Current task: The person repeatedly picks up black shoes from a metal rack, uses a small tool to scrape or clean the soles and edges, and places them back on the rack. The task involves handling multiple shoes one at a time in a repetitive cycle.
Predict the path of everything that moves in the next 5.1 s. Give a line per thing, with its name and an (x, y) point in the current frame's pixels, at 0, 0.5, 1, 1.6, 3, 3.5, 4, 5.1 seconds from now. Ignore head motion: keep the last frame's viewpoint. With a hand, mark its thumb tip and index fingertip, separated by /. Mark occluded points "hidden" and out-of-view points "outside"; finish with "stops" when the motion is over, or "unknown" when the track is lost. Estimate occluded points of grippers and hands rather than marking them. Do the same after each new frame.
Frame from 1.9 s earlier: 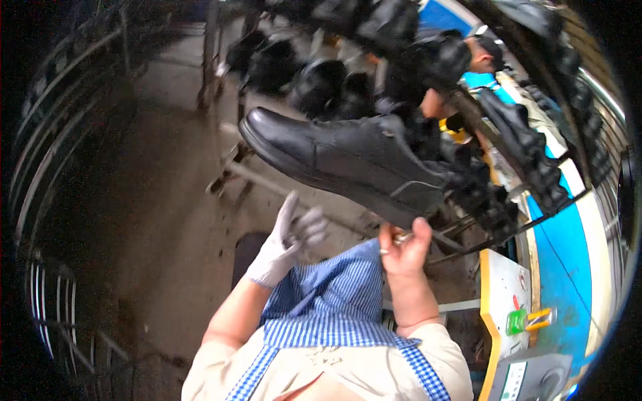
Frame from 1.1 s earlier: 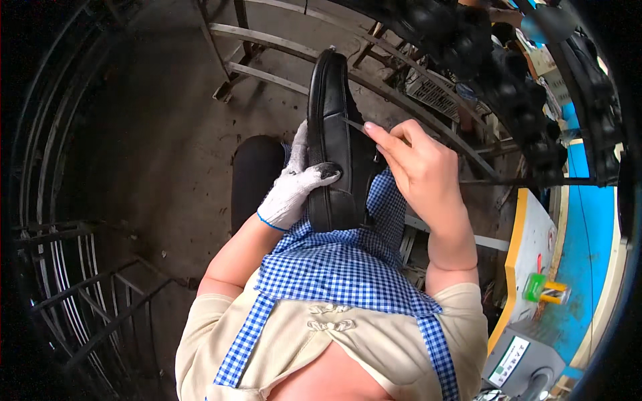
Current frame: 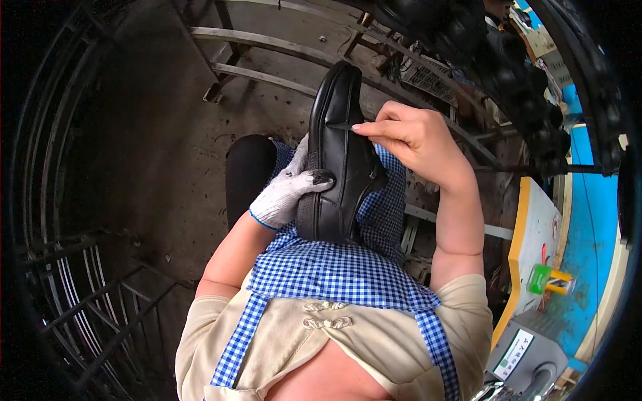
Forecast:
black leather shoe: (339, 155) (333, 147) (299, 117) hidden hidden hidden hidden hidden
black leather shoe: hidden hidden hidden hidden hidden (307, 165) (317, 136) (290, 123)
small trimming knife: (343, 127) (408, 146) hidden hidden hidden hidden (340, 145) hidden
left hand: (331, 181)/(329, 136) (323, 173)/(315, 130) (309, 148)/(287, 122) (288, 155)/(285, 132) (268, 151)/(270, 132) (294, 170)/(300, 146) (315, 152)/(313, 130) (275, 119)/(268, 108)
right hand: (377, 142)/(362, 129) (383, 148)/(382, 116) (334, 196)/(336, 169) unknown

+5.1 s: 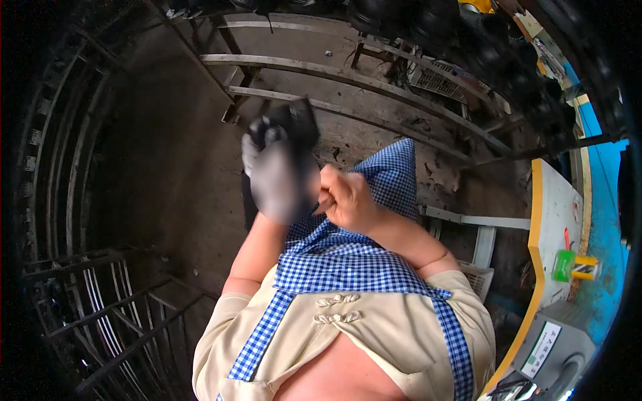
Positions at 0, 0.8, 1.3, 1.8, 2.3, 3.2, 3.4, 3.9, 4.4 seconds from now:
black leather shoe: (291, 135) (304, 127) (299, 165) (300, 198) (311, 214) (271, 167) (277, 169) (297, 154) (341, 132)
small trimming knife: hidden hidden hidden (347, 165) (349, 215) (374, 182) (374, 198) hidden hidden
left hand: (276, 133)/(270, 125) (321, 219)/(321, 197) (260, 154)/(242, 121) (308, 183)/(297, 137) (340, 205)/(337, 160) (201, 144)/(225, 120) (193, 145)/(224, 123) (220, 132)/(227, 118) (247, 128)/(264, 114)
right hand: (307, 195)/(316, 186) (372, 148)/(337, 142) (340, 201)/(331, 176) (346, 172)/(334, 152) (375, 185)/(377, 180) (362, 184)/(369, 178) (351, 207)/(359, 182) (363, 204)/(360, 163) (401, 169)/(398, 143)

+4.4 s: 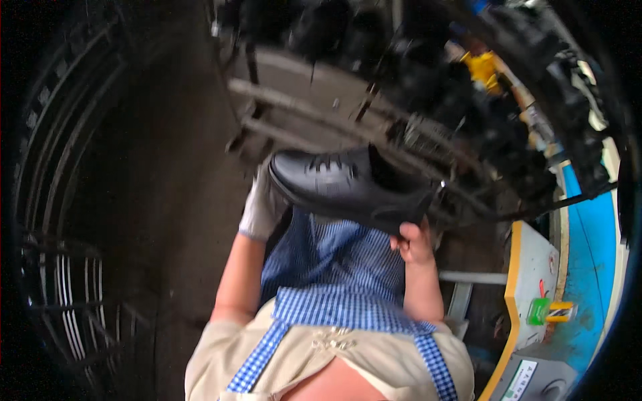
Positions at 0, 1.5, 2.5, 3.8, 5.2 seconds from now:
black leather shoe: hidden hidden (313, 178) (348, 203) (343, 184)
small trimming knife: hidden hidden hidden (370, 210) (386, 195)
left hand: (264, 167)/(279, 157) (284, 173)/(289, 169) (262, 179)/(258, 162) (347, 215)/(342, 195) (306, 224)/(314, 215)

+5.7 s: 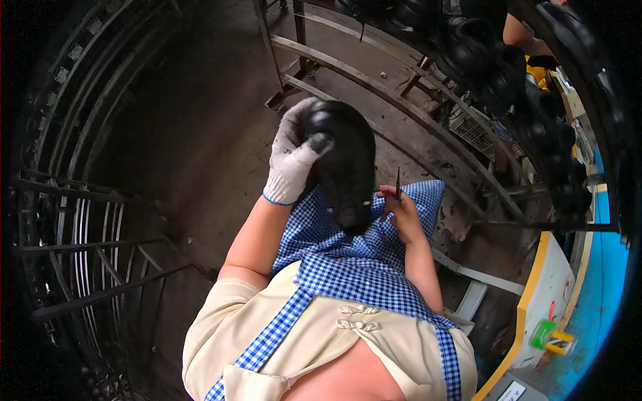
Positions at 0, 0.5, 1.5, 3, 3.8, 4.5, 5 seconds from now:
black leather shoe: (344, 165) (349, 202) (351, 216) (335, 161) (381, 146) outside hidden
left hand: (327, 138)/(315, 105) (368, 190)/(365, 144) (373, 212)/(371, 167) (286, 104)/(301, 102) (317, 134)/(308, 112) (280, 112)/(281, 77) unknown
right hand: (387, 195)/(381, 188) (404, 179)/(398, 165) (402, 196)/(406, 182) (368, 234)/(392, 184) (417, 198)/(417, 177) (378, 178)/(403, 152) (396, 179)/(399, 174)

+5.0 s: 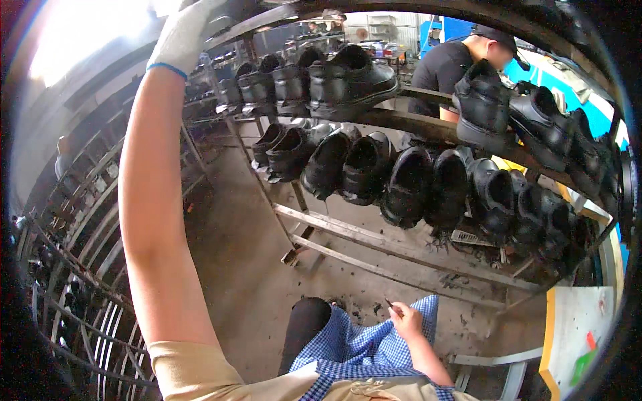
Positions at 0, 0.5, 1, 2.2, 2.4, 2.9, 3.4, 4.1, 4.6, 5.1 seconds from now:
black leather shoe: (229, 12) outside hidden hidden hidden hidden hidden hidden hidden hidden
black leather shoe: hidden hidden outside (343, 291) (378, 296) (346, 330) (345, 335) (344, 341) (343, 341) (327, 308)
small trimming knife: (393, 308) (398, 300) (394, 298) (415, 251) (437, 263) (403, 287) (365, 310) (362, 315) (362, 306) hidden
left hand: outside (265, 5)/outside (227, 23)/(193, 27) (298, 311)/(276, 299) (328, 329)/(328, 310) (347, 317)/(349, 286) (348, 325)/(350, 294) (349, 332)/(349, 302) (346, 331)/(348, 301) (266, 273)/(296, 264)
right hand: (390, 310)/(393, 306) (396, 304)/(399, 302) (391, 300)/(393, 300) (402, 269)/(388, 261) (405, 272)/(408, 258) (359, 323)/(368, 294) (389, 323)/(372, 312) (388, 327)/(371, 317) (389, 319)/(374, 308) (369, 353)/(385, 319)

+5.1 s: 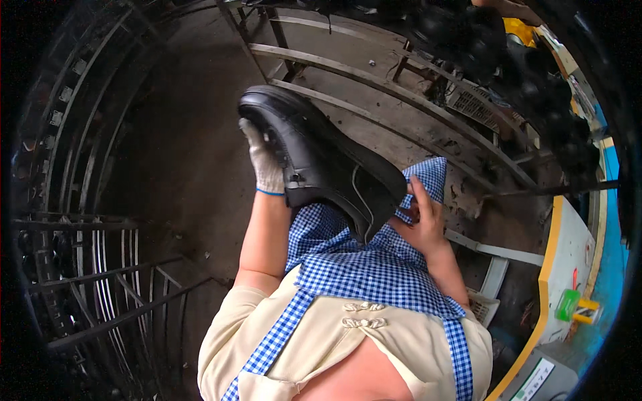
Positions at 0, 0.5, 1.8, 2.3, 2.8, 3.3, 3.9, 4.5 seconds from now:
black leather shoe: (323, 160) (329, 179) (389, 164) (371, 153) (376, 156) (362, 137) (336, 117) hidden
small trimming knife: hidden hidden hidden (389, 173) (411, 163) (427, 138) hidden hidden
left hand: (237, 123)/(277, 104) (232, 137)/(281, 114) (377, 166)/(382, 150) (368, 179)/(366, 149) (379, 172)/(381, 151) (360, 152)/(361, 128) (329, 183)/(304, 149) unknown
right hand: (382, 223)/(407, 177) (382, 230)/(390, 199) (392, 187)/(414, 144) (411, 177)/(411, 165) (408, 165)/(418, 161) (410, 148)/(403, 134) (352, 159)/(348, 142) (388, 154)/(391, 158)

